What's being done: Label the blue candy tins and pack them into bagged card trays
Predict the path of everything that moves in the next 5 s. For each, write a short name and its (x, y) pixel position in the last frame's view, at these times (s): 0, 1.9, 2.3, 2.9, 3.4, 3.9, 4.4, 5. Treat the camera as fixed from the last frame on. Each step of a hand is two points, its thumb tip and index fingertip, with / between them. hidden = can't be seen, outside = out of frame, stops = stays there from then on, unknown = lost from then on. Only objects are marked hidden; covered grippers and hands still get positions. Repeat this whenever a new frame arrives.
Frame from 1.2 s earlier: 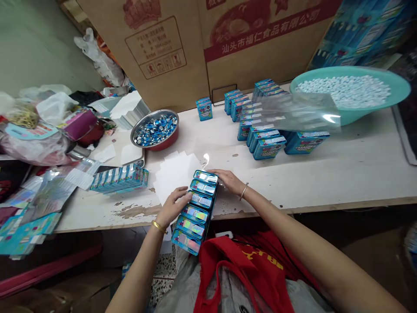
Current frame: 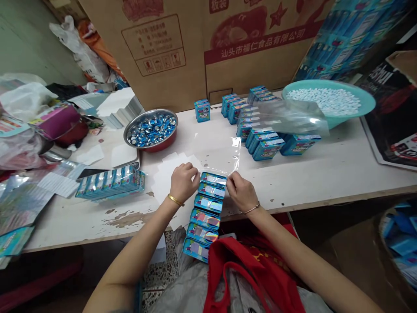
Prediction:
filled tray of blue candy tins: (205, 217) (202, 221) (197, 225) (215, 196) (205, 195) (88, 183) (97, 177) (91, 170)
clear plastic bag: (217, 155) (202, 189) (195, 221) (215, 193) (205, 192) (89, 179) (97, 174) (91, 167)
left hand: (198, 172)/(197, 178) (184, 227)/(182, 235) (213, 262)/(211, 267) (182, 191)/(177, 197) (167, 194)/(165, 202) (35, 188)/(34, 193) (48, 182)/(46, 188) (203, 240)/(197, 215)
right hand: (228, 178)/(227, 183) (224, 225)/(228, 233) (232, 234)/(243, 243) (249, 200)/(255, 210) (244, 194)/(251, 203) (112, 163)/(137, 169) unknown

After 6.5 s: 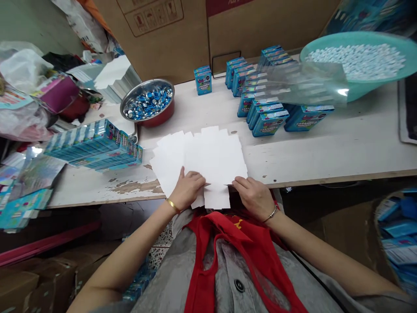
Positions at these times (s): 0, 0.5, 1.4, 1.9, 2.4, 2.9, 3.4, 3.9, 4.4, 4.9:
blue and white card tray: (216, 165) (220, 155) (220, 146) (219, 145) (220, 145) (222, 143) (234, 169) (231, 169) (239, 161) (244, 153)
left hand: (204, 184)/(206, 186) (216, 174)/(216, 174) (221, 168)/(223, 153) unknown
right hand: (239, 186)/(231, 186) (231, 182)/(221, 180) (233, 179)/(222, 168) (226, 174)/(222, 172) (227, 172)/(224, 171) (233, 165)/(244, 147) (251, 169)/(241, 157) (255, 164)/(250, 162) (260, 150)/(252, 150) (258, 160)/(257, 147)

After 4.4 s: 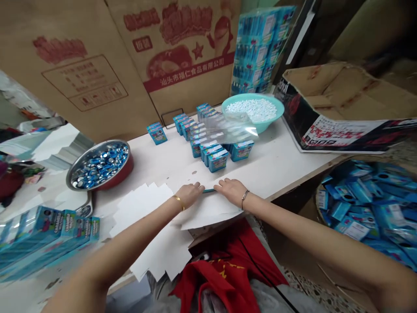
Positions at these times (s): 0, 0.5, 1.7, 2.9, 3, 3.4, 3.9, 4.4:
blue and white card tray: (210, 205) (211, 199) (208, 197) (222, 206) (222, 206) (220, 204) (222, 198) (223, 200)
left hand: (199, 194)/(204, 191) (208, 208)/(207, 208) (209, 209)/(210, 207) (206, 238)/(218, 247) (207, 239)/(217, 247) (208, 230)/(211, 232) (217, 225)/(218, 226) (221, 246)/(225, 227)
right hand: (224, 190)/(218, 190) (224, 204)/(219, 191) (221, 204)/(224, 201) (235, 243)/(236, 236) (235, 240)/(236, 236) (227, 233)/(230, 233) (241, 229)/(227, 223) (237, 237)/(228, 218)

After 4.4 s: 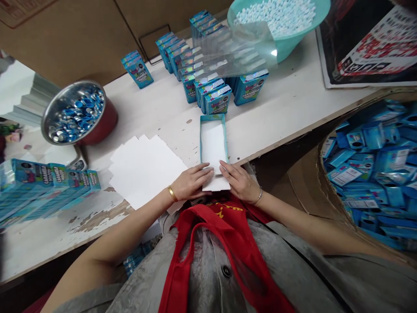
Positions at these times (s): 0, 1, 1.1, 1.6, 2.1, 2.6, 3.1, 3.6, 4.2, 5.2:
blue and white card tray: (214, 150) (208, 143) (208, 144) (205, 146) (203, 148) (225, 139) (224, 142) stops
stack of clear plastic bags: (238, 50) (238, 50) (238, 50) (238, 50) (238, 50) (238, 50) (238, 40) (246, 34) (298, 101) (298, 101)
left hand: (210, 191)/(215, 175) (216, 175)/(213, 172) (213, 177)/(211, 173) (210, 175)/(204, 177) (216, 151)/(209, 148) (217, 108)/(206, 80) (215, 100)/(201, 68) (213, 99)/(199, 63) (211, 103)/(206, 74) (212, 105)/(202, 79)
right hand: (226, 183)/(218, 167) (222, 174)/(216, 169) (221, 173)/(216, 171) (215, 170)/(215, 153) (220, 161)/(213, 138) (239, 155)/(238, 133) (242, 94)/(243, 58) (266, 44)/(255, 29) (273, 114)/(278, 93) (265, 117)/(267, 117)

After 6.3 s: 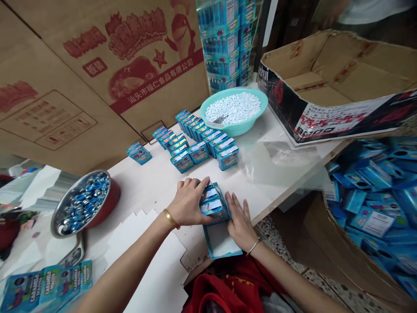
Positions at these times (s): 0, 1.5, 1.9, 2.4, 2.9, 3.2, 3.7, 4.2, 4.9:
blue and white card tray: (219, 226) (220, 218) (213, 215) (207, 210) (202, 208) stops
bunch of blue candy tins: (210, 201) hidden (194, 179) stops
bunch of blue candy tins: (227, 154) hidden (219, 228) (212, 224) (205, 217) stops
clear plastic bag: hidden hidden hidden hidden (246, 168) (247, 166) (252, 174) (257, 179) (262, 181)
right hand: (233, 219)/(227, 194) (231, 211)/(227, 193) (233, 219)/(223, 201) (226, 225)/(218, 207) (238, 170)/(241, 159) (246, 164)/(250, 155) (268, 169)/(254, 160) (293, 188)/(258, 173) (274, 218)/(269, 206)

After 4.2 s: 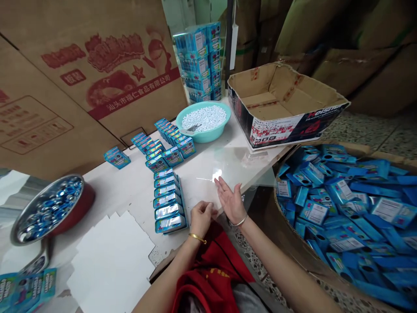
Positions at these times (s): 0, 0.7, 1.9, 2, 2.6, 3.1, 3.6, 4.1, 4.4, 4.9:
blue and white card tray: (170, 207) (170, 207) (178, 212) (163, 224) outside outside (153, 296) (152, 270) (151, 270) (146, 278)
bunch of blue candy tins: (166, 183) (166, 183) (174, 185) (160, 194) (114, 300) (156, 265) (161, 249) (159, 232) (160, 232) (156, 238)
bunch of blue candy tins: (169, 213) (169, 213) (174, 219) (156, 238) outside outside outside (136, 301) (134, 300) (131, 306)
clear plastic bag: (216, 181) (218, 182) (204, 180) (198, 184) (170, 216) (164, 213) (165, 208) (157, 203) (158, 201) (154, 204)
left hand: (216, 201)/(213, 207) (219, 200)/(217, 209) (159, 204)/(165, 196) (150, 215)/(158, 205) outside/(100, 308) (130, 308)/(139, 269) (138, 282)/(146, 251) (137, 240)/(137, 224) (142, 222)/(144, 223) (135, 224)/(135, 234)
right hand: (239, 186)/(219, 176) (224, 212)/(224, 203) (192, 208)/(187, 206) (192, 205)/(187, 201) (165, 246)/(159, 241) (159, 240)/(155, 235) (167, 228)/(159, 224) (172, 226)/(164, 216) (166, 221)/(167, 224) (162, 225)/(162, 229)

